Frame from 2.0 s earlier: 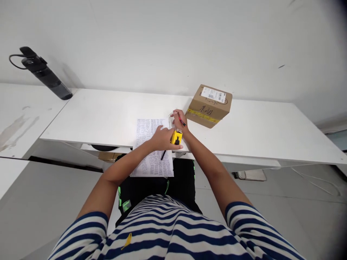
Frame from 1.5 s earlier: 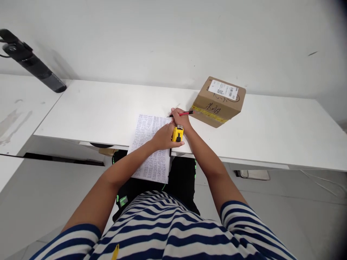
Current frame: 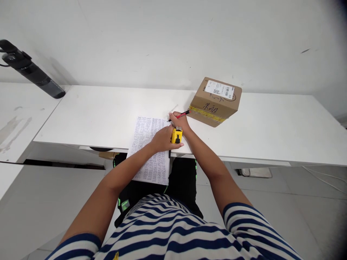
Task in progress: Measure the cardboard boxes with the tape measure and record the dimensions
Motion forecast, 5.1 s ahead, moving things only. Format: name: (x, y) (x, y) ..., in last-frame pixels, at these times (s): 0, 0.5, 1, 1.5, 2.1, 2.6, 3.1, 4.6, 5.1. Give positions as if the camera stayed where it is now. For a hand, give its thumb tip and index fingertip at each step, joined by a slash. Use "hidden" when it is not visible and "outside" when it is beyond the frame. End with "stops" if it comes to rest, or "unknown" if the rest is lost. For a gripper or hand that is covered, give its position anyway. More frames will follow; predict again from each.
yellow tape measure: (176, 136) (177, 136) (176, 135) (176, 135) (167, 127) (212, 127) (225, 156) (216, 143) (262, 113)
red and black pen: (179, 116) (180, 116) (180, 116) (183, 115) (170, 112) stops
cardboard box with yellow tape: (215, 102) (215, 102) (215, 102) (215, 102) (215, 102) (215, 102) (211, 99) (201, 123) (201, 123)
left hand: (182, 145)/(175, 134) (182, 145)/(176, 134) (182, 145)/(176, 134) (182, 145)/(175, 132) (176, 134)/(168, 115) (227, 136)/(218, 123) (205, 107)/(214, 84) (208, 145)/(192, 143) (167, 99)/(164, 109)
right hand: (169, 113)/(175, 120) (169, 114)/(175, 121) (170, 114)/(177, 120) (171, 112)/(173, 118) (173, 108)/(170, 106) (223, 138)/(212, 122) (249, 157)/(217, 146) (214, 143)/(224, 128) (245, 109)/(267, 105)

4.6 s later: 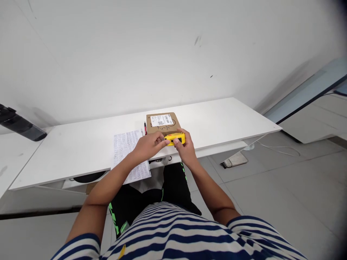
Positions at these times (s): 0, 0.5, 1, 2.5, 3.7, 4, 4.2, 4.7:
yellow tape measure: (176, 139) (196, 115) (186, 115) (170, 136) (171, 137) (171, 138) (171, 141) (187, 146)
left hand: (169, 141)/(163, 144) (139, 119)/(139, 126) (151, 122)/(146, 129) (164, 111)/(159, 116) (164, 110)/(160, 115) (164, 111)/(160, 115) (164, 110)/(161, 114) (188, 125)/(180, 128)
right hand: (173, 138)/(178, 128) (188, 114)/(200, 110) (179, 116)/(188, 110) (164, 137)/(171, 127) (164, 138)/(173, 129) (164, 139)/(173, 130) (164, 141)/(173, 132) (178, 146)/(190, 140)

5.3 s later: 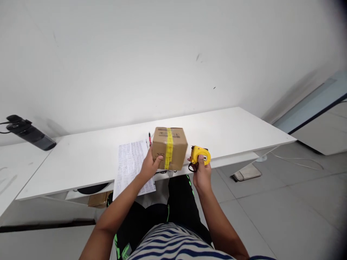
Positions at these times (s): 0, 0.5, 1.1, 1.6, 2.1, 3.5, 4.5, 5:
yellow tape measure: (200, 155) (196, 152) (218, 134) (202, 131) (130, 192) (138, 138) stops
cardboard box with yellow tape: (169, 147) (188, 129) stops
left hand: (161, 153)/(156, 141) (169, 156)/(168, 154) (156, 132)/(148, 140) (157, 131)/(149, 138) (118, 188)/(135, 184) (140, 137)/(135, 131) stops
right hand: (199, 154)/(197, 152) (190, 162)/(199, 146) (215, 139)/(220, 125) (200, 139)/(207, 127) (132, 197)/(130, 186) (141, 138)/(148, 142) stops

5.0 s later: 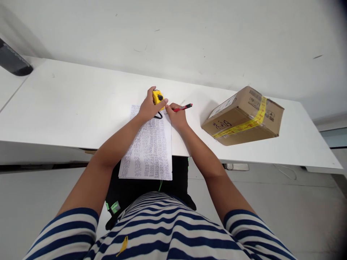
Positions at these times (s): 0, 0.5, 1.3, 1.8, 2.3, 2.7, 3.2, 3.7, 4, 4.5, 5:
yellow tape measure: (158, 98) (158, 99) (155, 97) (177, 83) (291, 148) (339, 130) (322, 124) (313, 165) (257, 125) (256, 126) (259, 131)
red and black pen: (181, 108) (181, 109) (172, 111) (164, 106) (155, 101) stops
left hand: (164, 101)/(156, 86) (165, 101)/(157, 86) (165, 103)/(154, 88) (191, 88)/(168, 68) (325, 135)/(267, 123) (254, 85)/(231, 88) (265, 91)/(240, 93) unknown
right hand: (165, 104)/(172, 113) (165, 104)/(172, 113) (166, 103)/(166, 104) (177, 110)/(195, 87) (254, 147)/(294, 137) (324, 134)/outside (311, 130)/(332, 120) (271, 152)/outside (266, 128)/(321, 118) (263, 127)/(312, 117) (262, 131)/(314, 126)

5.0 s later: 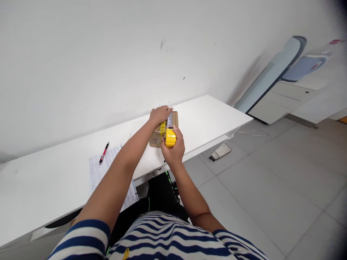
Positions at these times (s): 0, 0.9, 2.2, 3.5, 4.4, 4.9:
yellow tape measure: (170, 137) (182, 141) (160, 148) (167, 121) (164, 123) (164, 123)
cardboard box with yellow tape: (163, 129) (163, 129) hidden (151, 136) stops
right hand: (164, 139)/(173, 128) (173, 141)/(183, 136) (166, 146)/(164, 141) (171, 118)/(170, 111) stops

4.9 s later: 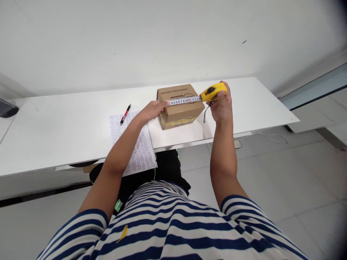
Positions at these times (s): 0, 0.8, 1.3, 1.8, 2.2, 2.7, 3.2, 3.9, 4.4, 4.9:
yellow tape measure: (214, 92) (182, 139) (205, 129) (201, 116) stops
red and black pen: (125, 114) (125, 114) (125, 114) (144, 106) (171, 132) (148, 114) (147, 117) (147, 116) stops
left hand: (171, 101)/(163, 111) (171, 135)/(164, 144) (127, 121)/(122, 119) (136, 116)/(137, 121) (165, 139)/(164, 143) (148, 141)/(147, 129) (146, 142)/(146, 133) stops
right hand: (221, 92)/(218, 82) (184, 144)/(188, 131) (205, 123)/(208, 127) (205, 105)/(211, 106) (165, 132)/(166, 130) (139, 108)/(140, 117) (136, 115)/(142, 122) (137, 114)/(143, 122) (138, 114)/(144, 121) (141, 113)/(145, 121)

